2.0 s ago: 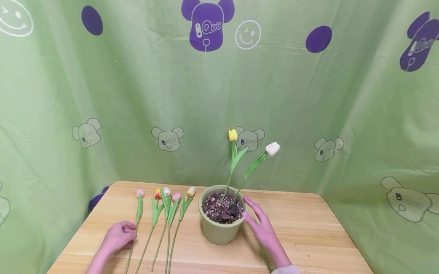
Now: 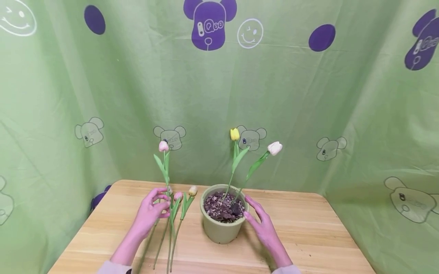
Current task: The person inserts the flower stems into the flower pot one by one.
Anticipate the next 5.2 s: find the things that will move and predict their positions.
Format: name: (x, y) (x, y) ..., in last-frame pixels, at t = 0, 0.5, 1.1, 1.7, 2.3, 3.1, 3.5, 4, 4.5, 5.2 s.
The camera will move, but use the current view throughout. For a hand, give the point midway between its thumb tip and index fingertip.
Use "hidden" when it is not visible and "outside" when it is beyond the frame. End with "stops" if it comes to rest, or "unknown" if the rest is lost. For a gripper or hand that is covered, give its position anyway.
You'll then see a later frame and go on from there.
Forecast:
pale pink tulip: (167, 180) (177, 168) (195, 158) (203, 159) (211, 162) stops
left hand: (181, 196) (192, 180) (210, 171) (217, 172) (222, 175) (223, 178) (224, 179) (223, 179) (224, 176) (206, 177)

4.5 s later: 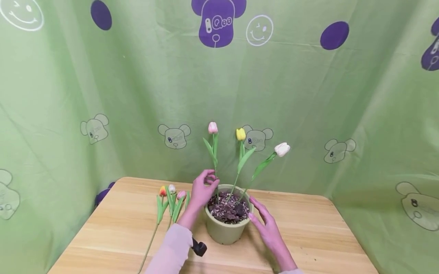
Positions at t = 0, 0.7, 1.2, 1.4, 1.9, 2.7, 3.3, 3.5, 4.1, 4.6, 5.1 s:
orange and yellow tulip: (158, 223) (158, 223) (158, 223) (158, 223) (158, 223) (157, 222) (156, 217) (155, 215) (154, 204) (162, 200) (179, 191)
left hand: (229, 176) (210, 177) (183, 198) (174, 205) (168, 218) (166, 227) (164, 223) (164, 221) (163, 211) (170, 207) (182, 199)

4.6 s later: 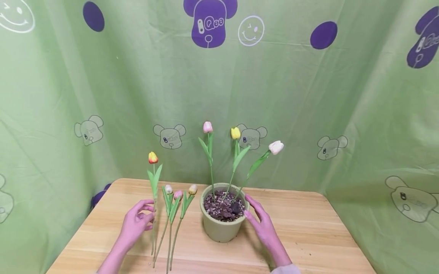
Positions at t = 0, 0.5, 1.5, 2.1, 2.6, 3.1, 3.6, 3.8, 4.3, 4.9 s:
orange and yellow tulip: (155, 198) (167, 189) (216, 162) (233, 165) (235, 171) (235, 175) stops
left hand: (167, 206) (179, 198) (227, 171) (241, 173) (241, 178) (242, 182) stops

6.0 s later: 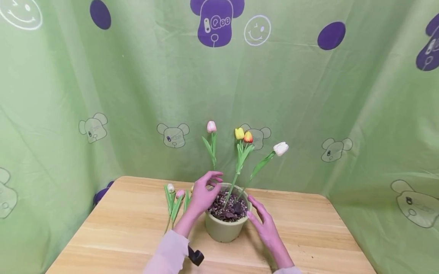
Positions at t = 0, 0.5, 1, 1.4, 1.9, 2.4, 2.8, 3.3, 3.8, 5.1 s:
white tulip: (170, 216) (170, 216) (170, 216) (170, 216) (168, 217) (165, 212) (167, 204) (170, 195) (175, 188) (219, 164)
left hand: (233, 179) (193, 192) (177, 219) (179, 226) (177, 227) (174, 223) (174, 218) (179, 210) (185, 204) (227, 180)

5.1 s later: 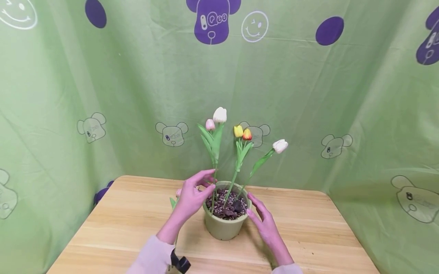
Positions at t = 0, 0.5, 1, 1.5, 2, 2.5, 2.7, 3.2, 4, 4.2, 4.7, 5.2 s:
white tulip: (216, 162) (222, 161) (223, 166) (225, 170) (225, 175) (226, 176) (226, 177) (224, 174) (224, 173) (224, 171) stops
left hand: (226, 178) (231, 174) (231, 178) (231, 183) (230, 187) (231, 188) (231, 189) (230, 187) (230, 187) (229, 187) (223, 185) (208, 187)

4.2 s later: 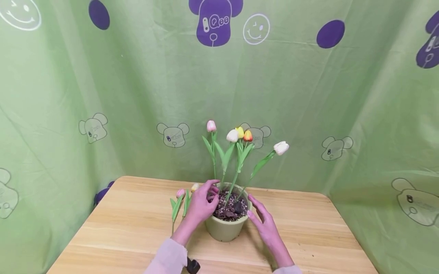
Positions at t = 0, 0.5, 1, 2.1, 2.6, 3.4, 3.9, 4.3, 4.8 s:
pink tulip: (174, 221) (174, 221) (174, 221) (174, 221) (175, 221) (173, 215) (173, 209) (178, 204) (189, 192)
left hand: (230, 188) (224, 186) (208, 188) (185, 223) (185, 225) (183, 220) (183, 215) (188, 210) (200, 200)

